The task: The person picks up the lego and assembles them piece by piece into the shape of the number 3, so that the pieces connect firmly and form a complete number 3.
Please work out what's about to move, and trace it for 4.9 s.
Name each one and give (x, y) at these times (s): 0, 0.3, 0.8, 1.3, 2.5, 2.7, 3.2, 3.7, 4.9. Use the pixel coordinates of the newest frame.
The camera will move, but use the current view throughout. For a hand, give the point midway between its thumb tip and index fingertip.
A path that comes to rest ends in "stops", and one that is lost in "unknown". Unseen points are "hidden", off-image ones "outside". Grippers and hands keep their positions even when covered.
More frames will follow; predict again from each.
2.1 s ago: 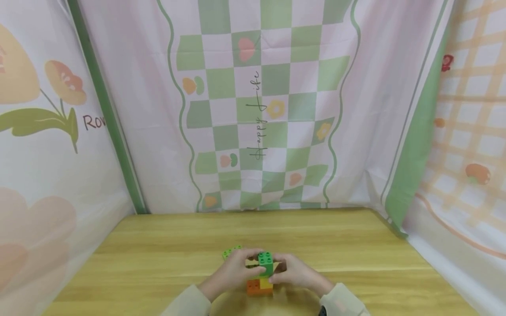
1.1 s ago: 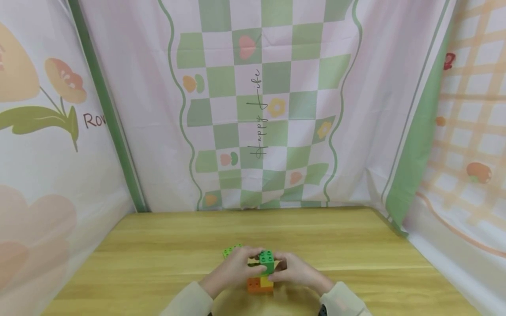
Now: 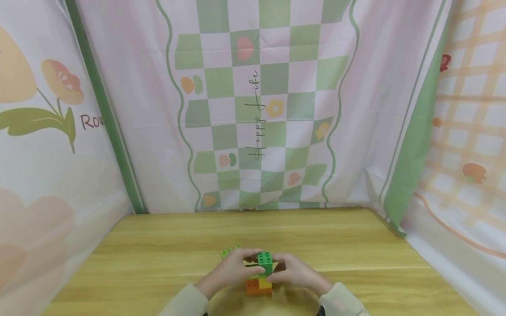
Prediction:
left hand: (277, 261) (275, 255) (266, 246) (254, 240) (240, 244) (240, 245) (239, 251) (239, 253) (239, 248)

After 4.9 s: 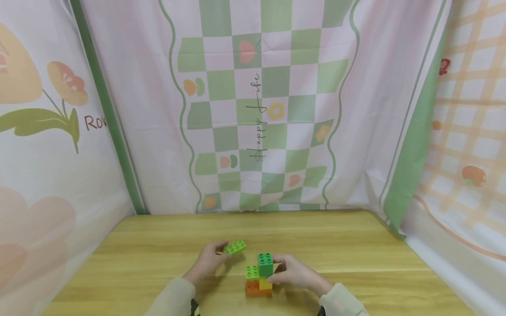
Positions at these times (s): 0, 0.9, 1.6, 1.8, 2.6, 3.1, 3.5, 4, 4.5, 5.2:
lime green flat plate: (235, 248) (238, 244) (246, 245) (248, 245) (254, 249) (256, 253) (258, 255) stops
left hand: (240, 249) (242, 245) (252, 246) (254, 245) (259, 249) (261, 253) (264, 255) (267, 260) stops

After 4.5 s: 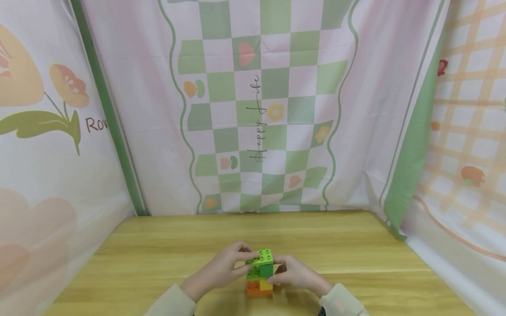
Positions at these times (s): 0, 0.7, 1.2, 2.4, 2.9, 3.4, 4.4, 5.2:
left hand: (267, 262) (268, 262) (268, 262) (267, 262) (268, 262) (268, 262) (254, 258) (260, 274)

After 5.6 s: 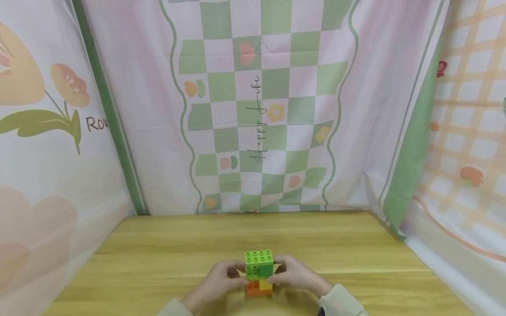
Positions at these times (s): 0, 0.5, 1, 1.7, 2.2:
dark green square brick: (266, 270) (265, 265) (264, 253) (262, 247) (262, 247)
lime green flat plate: (259, 258) (258, 252) (258, 242) stops
orange, yellow and lime brick stack: (259, 284) (259, 281) (259, 275) stops
left hand: (260, 275) (260, 272) (258, 261) stops
right hand: (274, 273) (274, 270) (274, 261) stops

